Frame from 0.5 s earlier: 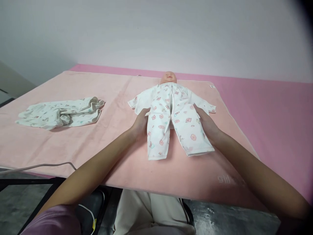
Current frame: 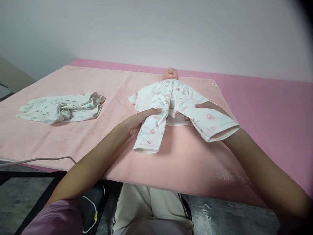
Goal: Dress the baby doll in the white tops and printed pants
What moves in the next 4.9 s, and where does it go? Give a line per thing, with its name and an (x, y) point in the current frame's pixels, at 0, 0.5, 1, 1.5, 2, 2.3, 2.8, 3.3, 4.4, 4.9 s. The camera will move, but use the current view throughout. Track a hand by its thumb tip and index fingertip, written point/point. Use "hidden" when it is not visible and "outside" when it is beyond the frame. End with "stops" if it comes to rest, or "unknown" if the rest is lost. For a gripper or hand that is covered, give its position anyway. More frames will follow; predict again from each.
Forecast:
white printed baby pants: (174, 112) (175, 115) (174, 116) (173, 117) (168, 120) (170, 121) (170, 121) (171, 122) (168, 133) (168, 133)
white buttoned baby top: (171, 95) (173, 95) (173, 96) (172, 97) (172, 97) (172, 97) (172, 97) (172, 97) (172, 100) (172, 102)
right hand: (192, 108)/(190, 111) (190, 111)/(190, 114) (188, 114)/(187, 119) (181, 120)/(177, 118) (181, 133)/(187, 125) (170, 125)/(167, 119) (169, 127)/(171, 127) (172, 125)/(173, 120) (191, 123)/(190, 124) (206, 117)/(212, 114)

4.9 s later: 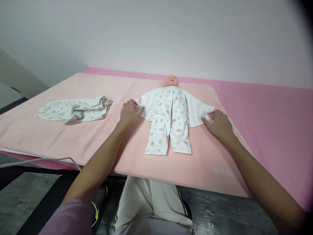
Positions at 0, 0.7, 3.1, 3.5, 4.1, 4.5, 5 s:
left hand: (144, 108)/(139, 107) (172, 107)/(174, 104) (173, 85)/(171, 86) (172, 85)/(171, 85) (169, 90)/(167, 89) (172, 99)/(167, 101) (170, 98)/(166, 95)
right hand: (203, 118)/(209, 115) (173, 112)/(176, 110) (176, 85)/(177, 87) (175, 84)/(175, 86) (176, 94)/(177, 92) (170, 104)/(177, 101) (171, 103)/(176, 101)

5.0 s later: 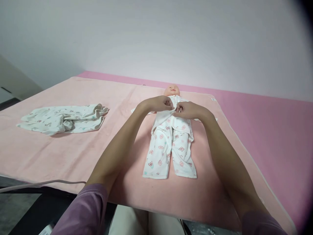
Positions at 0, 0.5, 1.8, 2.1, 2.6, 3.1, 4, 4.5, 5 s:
left hand: (172, 111)/(168, 107) (170, 115)/(173, 109) (174, 113)/(170, 110) (173, 115)/(172, 113) (176, 113)/(168, 111) (175, 113)/(172, 112) (173, 103)/(173, 102) (174, 105)/(175, 106) (174, 106)/(172, 108)
right hand: (173, 116)/(179, 114) (176, 115)/(180, 115) (180, 114)/(179, 113) (173, 113)/(180, 112) (172, 113)/(179, 111) (176, 112)/(179, 112) (177, 105)/(178, 103) (177, 107)/(178, 105) (175, 106)/(178, 104)

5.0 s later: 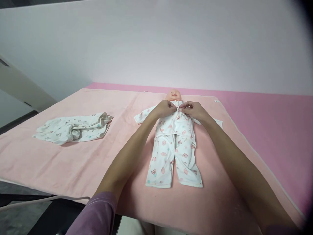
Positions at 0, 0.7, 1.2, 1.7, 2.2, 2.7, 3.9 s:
left hand: (176, 111)/(174, 113) (176, 108)/(171, 111) (179, 108)/(170, 111) (179, 107)/(171, 110) (177, 105)/(172, 110) (176, 106)/(173, 105) (178, 100)/(175, 104)
right hand: (177, 111)/(180, 109) (178, 109)/(180, 107) (177, 109)/(180, 108) (178, 105)/(180, 109) (178, 104)/(181, 108) (179, 104)/(182, 105) (176, 100)/(179, 100)

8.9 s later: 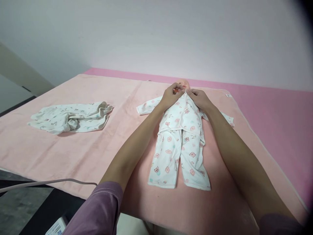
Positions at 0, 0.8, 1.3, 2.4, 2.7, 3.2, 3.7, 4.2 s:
right hand: (185, 90)/(184, 95) (185, 92)/(185, 95) (186, 92)/(186, 95) (185, 94)/(187, 92) (185, 94)/(188, 92) (186, 93)/(189, 93) (187, 93)/(189, 91) (189, 92)/(192, 91)

